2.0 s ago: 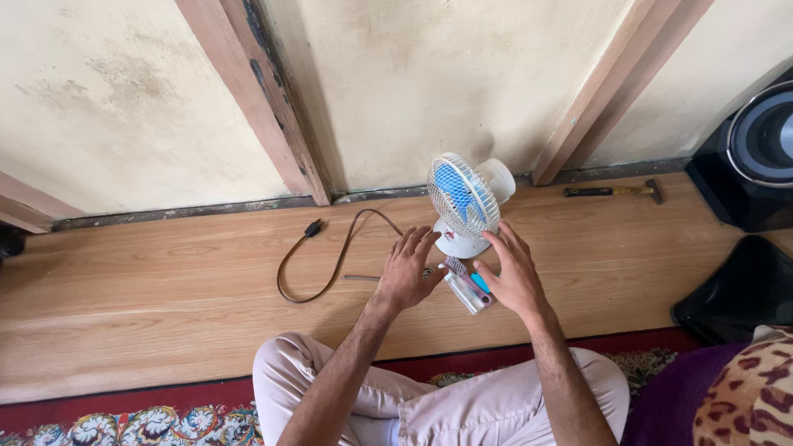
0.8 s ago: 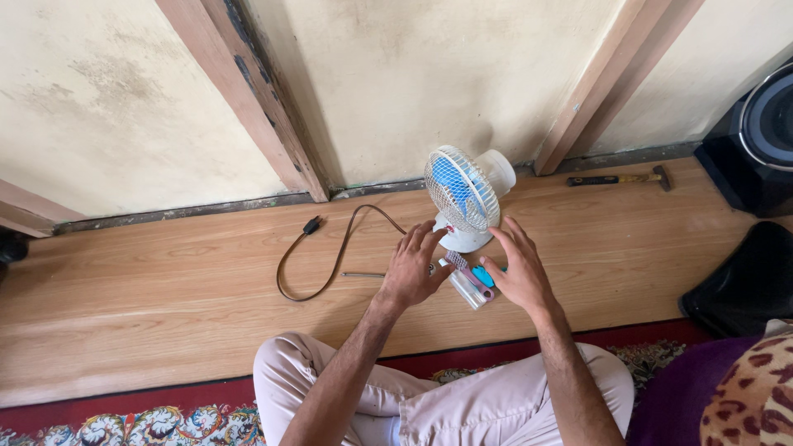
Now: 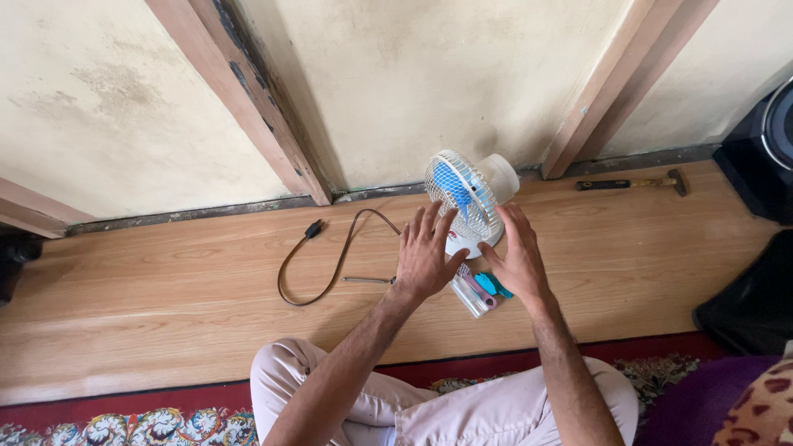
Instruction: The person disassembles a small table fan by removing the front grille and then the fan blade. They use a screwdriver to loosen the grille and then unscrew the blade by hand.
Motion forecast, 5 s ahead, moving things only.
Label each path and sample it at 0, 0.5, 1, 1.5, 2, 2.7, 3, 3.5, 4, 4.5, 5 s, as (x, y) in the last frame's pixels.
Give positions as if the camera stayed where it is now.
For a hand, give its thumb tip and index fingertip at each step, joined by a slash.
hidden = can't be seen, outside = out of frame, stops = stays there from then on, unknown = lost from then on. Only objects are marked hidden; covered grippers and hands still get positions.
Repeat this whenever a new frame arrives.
small white table fan with blue blades: (470, 202) (470, 202) (471, 196) (468, 199) (450, 202) (438, 205) stops
left hand: (465, 254)/(452, 209) (491, 223)/(479, 180) (502, 201)/(472, 165) (486, 209)/(459, 171) (440, 211)/(431, 169) (416, 217)/(414, 170) (417, 231)/(384, 197) (420, 229)/(384, 208) (462, 258)/(438, 252) (456, 219)/(458, 226) (460, 219)/(459, 226)
right hand: (480, 247)/(499, 206) (478, 238)/(498, 199) (478, 237)/(503, 198) (474, 241)/(493, 206) (476, 243)/(492, 208) (464, 254)/(481, 217) (460, 254)/(479, 218) (462, 259)/(481, 223) (468, 253)/(483, 221) (469, 257)/(482, 220) (484, 237)/(497, 214)

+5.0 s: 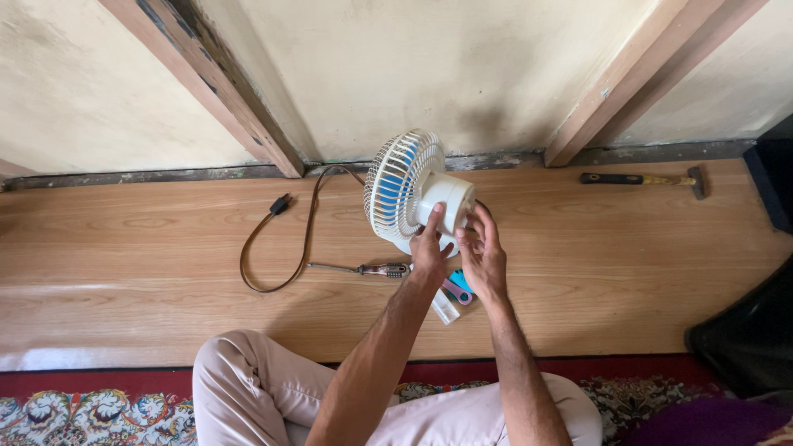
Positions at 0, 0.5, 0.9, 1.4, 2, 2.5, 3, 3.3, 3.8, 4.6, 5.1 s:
small white table fan with blue blades: (416, 193) (436, 201) (436, 206) (428, 200) (423, 204) (427, 208) (428, 211) (434, 213) (435, 216) stops
screwdriver handle with stars-and-stripes pattern: (384, 270) (384, 270) (384, 270) (384, 270) (384, 270) (384, 270) (384, 270) (384, 270) (384, 270) (363, 268) (381, 272)
metal screwdriver shaft: (333, 266) (333, 266) (333, 266) (333, 266) (333, 266) (333, 266) (333, 266) (333, 266) (333, 266) (345, 264) (350, 271)
left hand: (437, 211)/(439, 215) (472, 226)/(447, 217) (468, 238)/(434, 235) (405, 191)/(386, 177) (424, 195)/(400, 155) (433, 205)/(396, 169) (444, 220)/(413, 153) (457, 222)/(418, 157) (447, 223)/(413, 159) (345, 270)/(348, 260) (345, 272)/(350, 265)
right hand: (460, 234)/(478, 208) (481, 228)/(502, 207) (478, 233)/(498, 210) (454, 213)/(487, 181) (432, 180)/(468, 150) (436, 189)/(460, 151) (447, 199)/(471, 157) (458, 201)/(477, 160) (451, 204)/(471, 160) (354, 278)/(350, 258) (377, 279)/(372, 266)

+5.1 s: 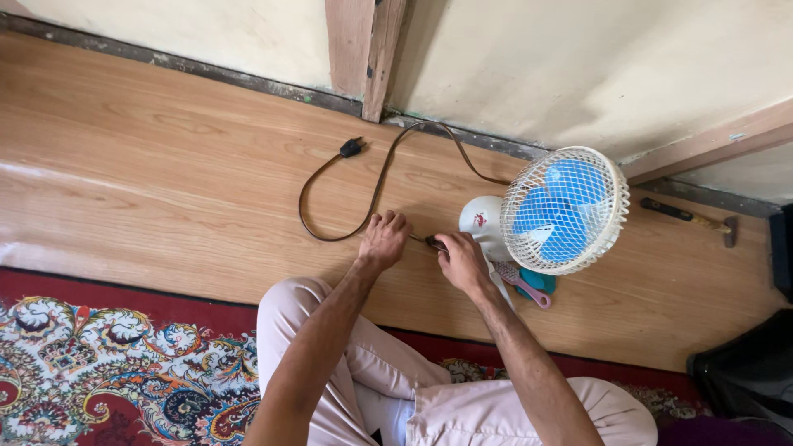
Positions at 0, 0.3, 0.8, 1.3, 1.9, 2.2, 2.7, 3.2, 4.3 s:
screwdriver handle with stars-and-stripes pattern: (440, 244) (438, 244) (449, 252) (489, 273) (538, 304) (552, 312) (558, 315) (565, 319) (580, 306)
metal screwdriver shaft: (413, 237) (413, 232) (413, 221) (442, 204) (533, 240) (564, 247) (584, 255) (588, 263) (612, 253)
left hand: (401, 236)/(408, 230) (411, 235)/(408, 228) (414, 221)/(410, 213) (418, 186)/(417, 178) (477, 199)/(479, 186) (499, 204)/(504, 192) (516, 219)/(525, 209) (523, 234)/(525, 219) (546, 236)/(550, 223)
right hand: (441, 252)/(438, 237) (440, 251)/(439, 234) (445, 250)/(451, 230) (482, 250)/(473, 228) (529, 269)/(516, 239) (540, 276)/(527, 246) (545, 277)/(531, 248) (549, 279)/(535, 253) (566, 272)/(558, 248)

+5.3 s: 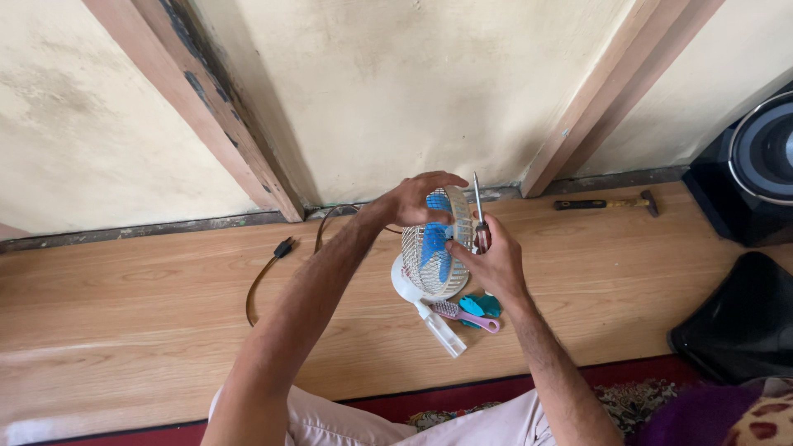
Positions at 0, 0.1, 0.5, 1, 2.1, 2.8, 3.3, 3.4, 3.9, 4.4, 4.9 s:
small white table fan with blue blades: (434, 245) (436, 245) (441, 245) (410, 256) (357, 272) (360, 268) (360, 268) (360, 268) (363, 272) stops
screwdriver handle with stars-and-stripes pattern: (481, 240) (481, 239) (488, 231) (461, 223) (387, 214) hidden hidden hidden (460, 264) (464, 251) (468, 222)
metal screwdriver shaft: (478, 197) (474, 197) (474, 189) (441, 185) (355, 185) (375, 219) (376, 216) (378, 216) (387, 221) stops
left hand: (447, 225)/(465, 184) (445, 225)/(464, 187) (450, 218)/(450, 185) (419, 214)/(403, 190) (357, 237)/(329, 214) (342, 211)/(329, 202) (354, 212)/(338, 201) (357, 211)/(341, 201) (365, 217)/(348, 204) (369, 225)/(351, 210) (372, 231)/(354, 213)
right hand: (450, 246)/(470, 219) (449, 242)/(470, 213) (460, 239)/(474, 206) (436, 235)/(440, 206) (368, 229)/(366, 201) (399, 240)/(390, 219) (398, 236)/(389, 215) (401, 237)/(392, 215) (408, 246)/(403, 218) (403, 234)/(401, 222) (412, 226)/(405, 229)

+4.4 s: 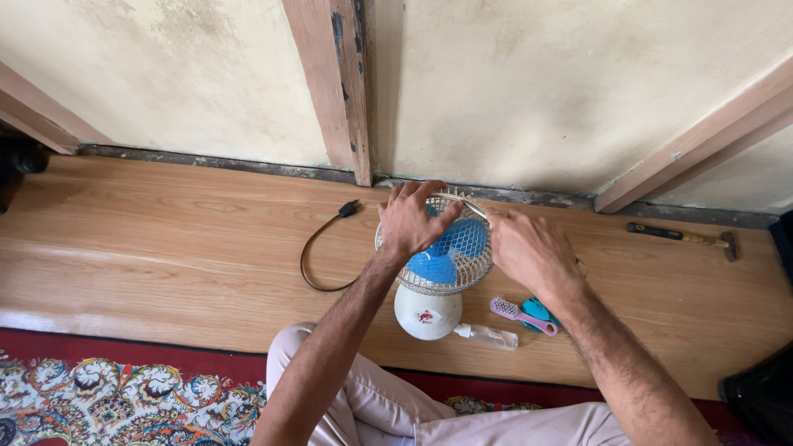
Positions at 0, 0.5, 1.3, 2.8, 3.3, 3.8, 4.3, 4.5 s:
screwdriver handle with stars-and-stripes pattern: (560, 256) (575, 228) (589, 212) (539, 237) (544, 236) (561, 282) (551, 284) (552, 285)
metal screwdriver shaft: (476, 211) (481, 210) (487, 216) (489, 229) (501, 227) (488, 228) (485, 226) (482, 224)
left hand: (461, 208)/(441, 188) (464, 215)/(444, 192) (471, 229)/(450, 198) (467, 224)/(448, 208) (449, 217)/(432, 204) (449, 207)/(429, 197) stops
right hand: (497, 225)/(493, 212) (510, 219)/(497, 220) (518, 218)/(505, 218) (510, 238)/(499, 231) (523, 245)/(512, 234) (502, 249)/(503, 226) stops

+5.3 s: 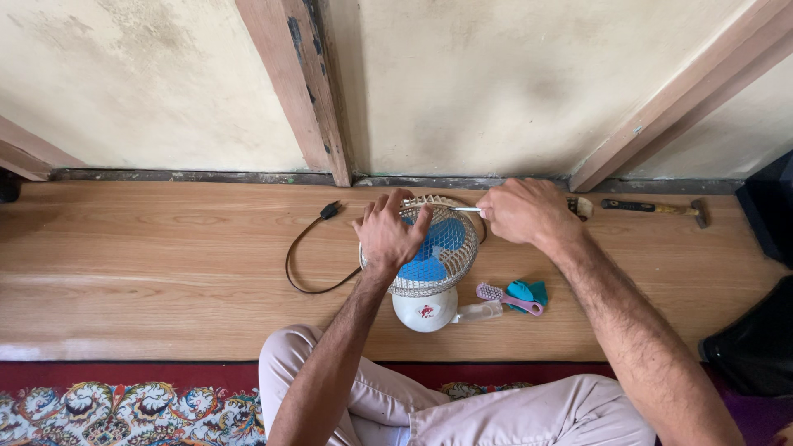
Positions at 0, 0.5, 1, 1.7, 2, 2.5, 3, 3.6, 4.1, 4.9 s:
small white table fan with blue blades: (421, 258) (423, 258) (420, 259) (412, 261) (405, 261) stops
screwdriver handle with stars-and-stripes pattern: (564, 208) (563, 187) (561, 182) (496, 205) (487, 208) (487, 216) (530, 251) (523, 258) (538, 202) (535, 194)
metal screwdriver shaft: (465, 209) (470, 210) (472, 212) (455, 213) (444, 216) (444, 211) (449, 222) stops
left hand: (429, 206)/(407, 198) (433, 211)/(411, 201) (435, 213)/(412, 199) (432, 212)/(410, 199) (417, 213)/(397, 201) (412, 210)/(391, 202) (401, 203)/(380, 198) (399, 203)/(379, 198) (405, 209)/(382, 203) (426, 240)/(418, 214)
right hand: (489, 213)/(489, 220) (498, 211)/(485, 214) (493, 213)/(488, 215) (473, 217)/(469, 213) (463, 220)/(458, 218) (461, 219)/(455, 209) (475, 237)/(468, 226) (473, 238)/(464, 218) (469, 221)/(466, 222) (471, 216)/(465, 216)

